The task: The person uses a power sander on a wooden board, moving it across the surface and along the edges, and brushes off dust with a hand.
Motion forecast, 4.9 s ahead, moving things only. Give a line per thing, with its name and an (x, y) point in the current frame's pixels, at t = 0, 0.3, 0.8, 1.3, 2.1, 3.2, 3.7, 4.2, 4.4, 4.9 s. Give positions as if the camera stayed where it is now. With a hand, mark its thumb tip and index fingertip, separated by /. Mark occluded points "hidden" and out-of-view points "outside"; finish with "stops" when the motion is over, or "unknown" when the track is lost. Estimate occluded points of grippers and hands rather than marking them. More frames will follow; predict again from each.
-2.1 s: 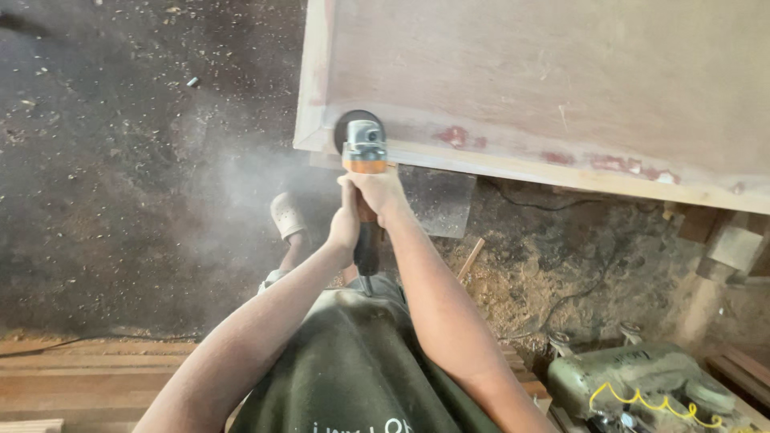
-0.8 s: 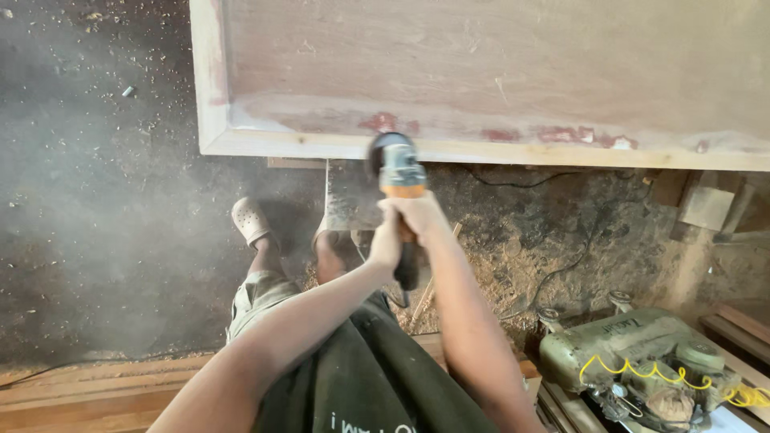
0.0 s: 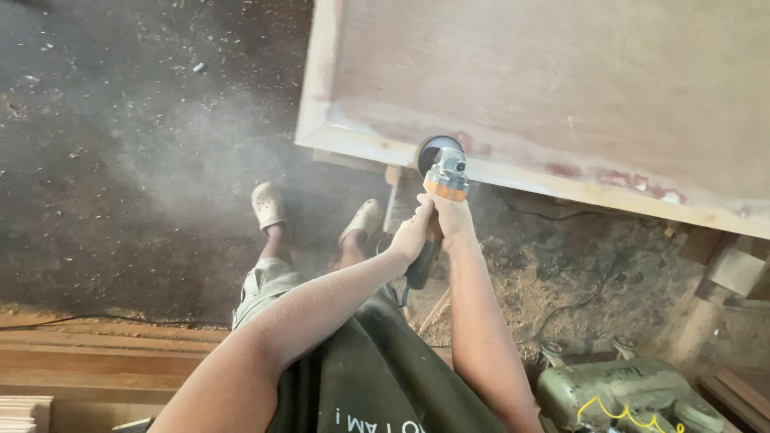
orange and grey power sander: (444, 190) (405, 176) (364, 168) (367, 174) (367, 182) (342, 163) (350, 182) (368, 189) (396, 196) (337, 179)
left hand: (426, 203)/(432, 221) (384, 188)/(395, 209) (345, 180)/(370, 199) (344, 182)/(367, 203) (343, 189)/(370, 196) (319, 168)/(347, 190) (326, 192)/(353, 213) (346, 200)/(370, 216) (374, 204)/(375, 224) (315, 190)/(344, 205)
right hand: (423, 196)/(427, 188) (381, 181)/(385, 174) (343, 175)/(348, 172) (344, 175)/(348, 171) (345, 188)/(350, 183) (321, 163)/(325, 161) (325, 187)/(330, 185) (344, 196)/(350, 194) (371, 193)/(375, 188) (316, 185)/(321, 183)

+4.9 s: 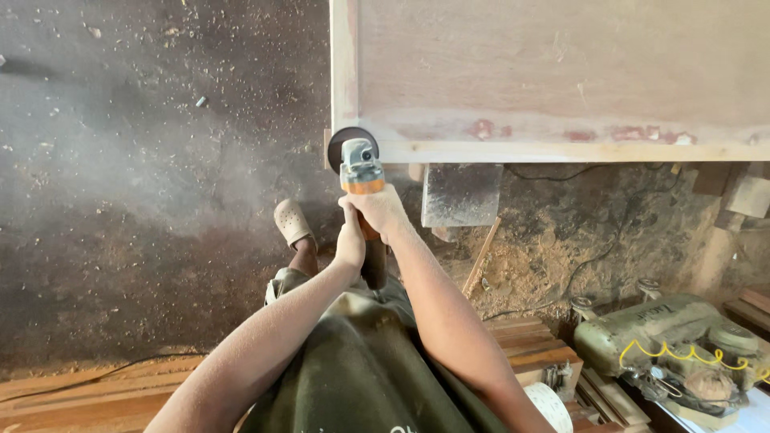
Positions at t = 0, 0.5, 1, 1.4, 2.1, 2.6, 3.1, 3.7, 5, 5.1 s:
orange and grey power sander: (363, 188) (380, 189) (366, 187) (356, 190) (381, 185) (366, 192) (404, 185) (362, 191) (403, 189) (429, 194)
left hand: (344, 202)/(372, 210) (360, 205)/(386, 209) (347, 203)/(375, 214) (337, 210)/(365, 212) (360, 198)/(385, 214) (346, 208)/(379, 218) (380, 196)/(399, 204) (342, 212)/(370, 214) (383, 203)/(401, 211) (406, 204)/(424, 222)
right hand: (346, 198)/(349, 195) (362, 200)/(365, 197) (348, 200)/(351, 196) (341, 206)/(347, 202) (363, 193)/(364, 187) (349, 204)/(353, 201) (386, 189)/(385, 187) (342, 207)/(346, 202) (386, 201)/(388, 197) (412, 197)/(411, 193)

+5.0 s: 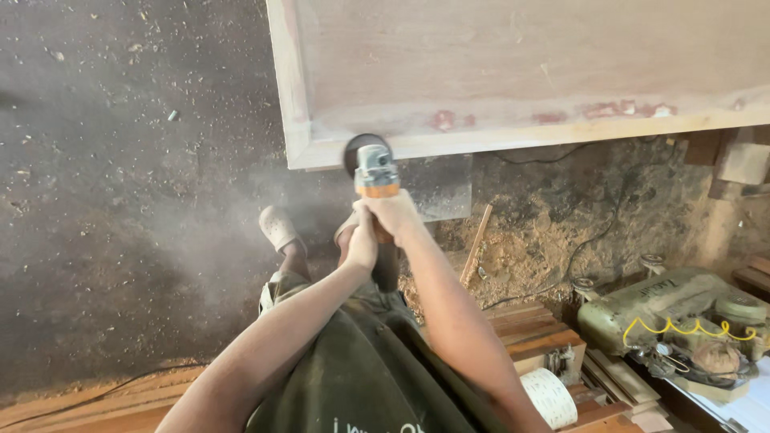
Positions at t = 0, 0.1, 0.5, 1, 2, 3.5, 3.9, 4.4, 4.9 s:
orange and grey power sander: (379, 190) (405, 193) (383, 189) (344, 183) (455, 190) (518, 189) (597, 184) (549, 178) (388, 179)
left hand: (360, 206)/(382, 213) (383, 205)/(405, 222) (362, 201)/(386, 203) (325, 205)/(361, 219) (441, 201)/(454, 222) (499, 198)/(513, 220) (589, 189)/(571, 207) (536, 188)/(533, 204) (371, 203)/(399, 212)
right hand: (362, 205)/(364, 200) (387, 198)/(387, 194) (364, 199)/(367, 195) (323, 202)/(329, 198) (437, 197)/(439, 185) (509, 196)/(507, 188) (586, 185)/(583, 180) (535, 185)/(535, 177) (379, 198)/(395, 172)

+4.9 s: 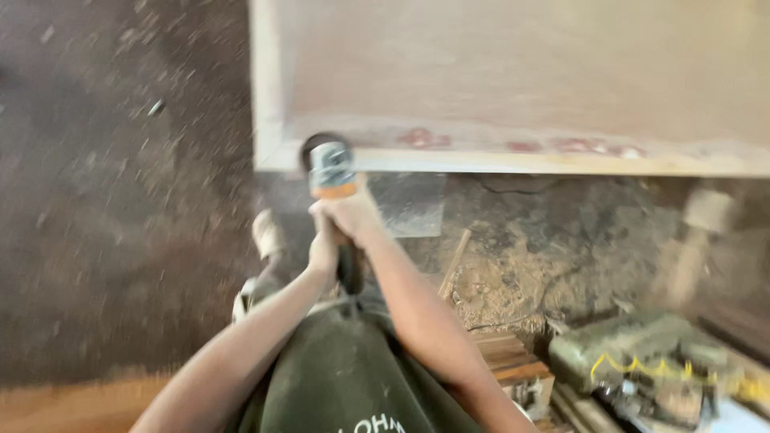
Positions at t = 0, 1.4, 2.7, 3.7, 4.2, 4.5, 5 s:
orange and grey power sander: (334, 190) (624, 228) (372, 185) (462, 177) (511, 242) (473, 294) (425, 328)
left hand: (317, 214)/(351, 226) (564, 242)/(544, 222) (191, 414)/outside (245, 228)/(232, 221) (414, 167)/(398, 164) (441, 277)/(420, 270) (416, 312)/(379, 324)
right hand: (317, 208)/(339, 182) (621, 222)/(618, 217) (365, 184)/(359, 187) (455, 174)/(449, 168) (510, 235)/(510, 227) (461, 287)/(462, 286) (430, 313)/(433, 313)

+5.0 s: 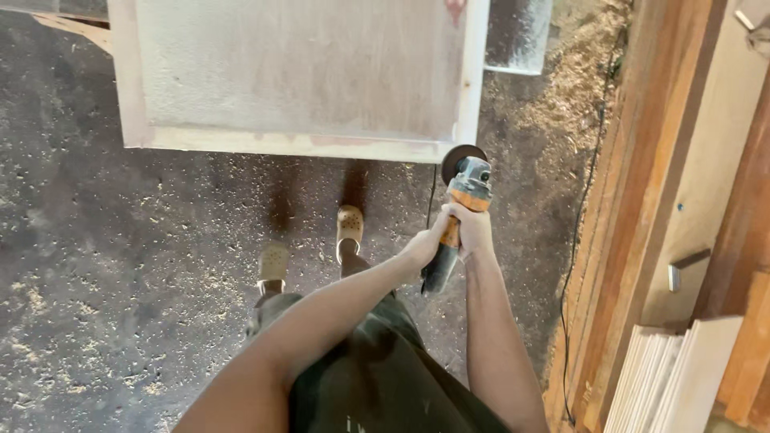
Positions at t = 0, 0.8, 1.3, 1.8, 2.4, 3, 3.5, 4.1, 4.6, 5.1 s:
orange and grey power sander: (464, 204) (371, 166) (320, 152) (347, 166) (472, 176) (668, 261) (694, 207) (652, 114) outside outside
left hand: (441, 215)/(448, 246) (359, 186)/(378, 212) (313, 175)/(345, 186) (329, 190)/(350, 205) (388, 187)/(394, 206) (450, 117)/(457, 121) (485, 260)/(479, 261) (482, 192)/(472, 186) (538, 89)/(545, 102) (353, 40)/(359, 46)
right hand: (445, 204)/(448, 194) (351, 174)/(353, 169) (306, 163)/(311, 160) (325, 174)/(328, 165) (456, 175)/(461, 157) (666, 251)/(669, 238) (699, 203)/(702, 182) (658, 105)/(642, 88) outside outside

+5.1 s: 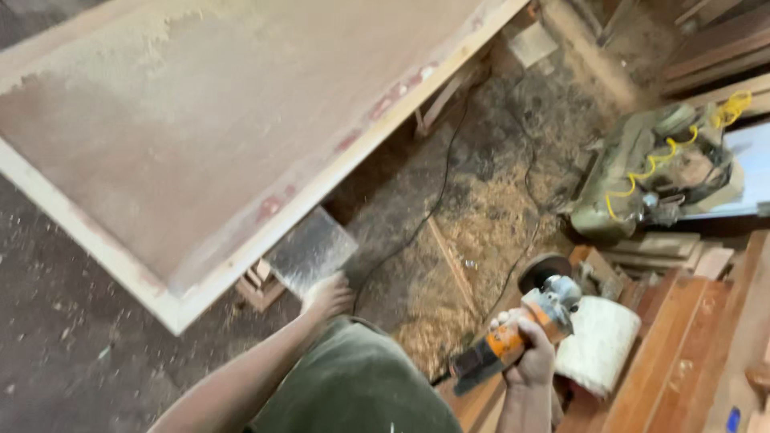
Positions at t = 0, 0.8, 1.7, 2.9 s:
orange and grey power sander: (523, 330) (506, 237) (517, 146) (349, 119)
left hand: (348, 291)/(350, 297) (276, 296)/(229, 281) (503, 180)/(504, 192) (361, 139)/(339, 138)
right hand: (523, 331)/(512, 320) (504, 230)/(498, 225) (517, 140)/(507, 138) (440, 143)/(440, 112)

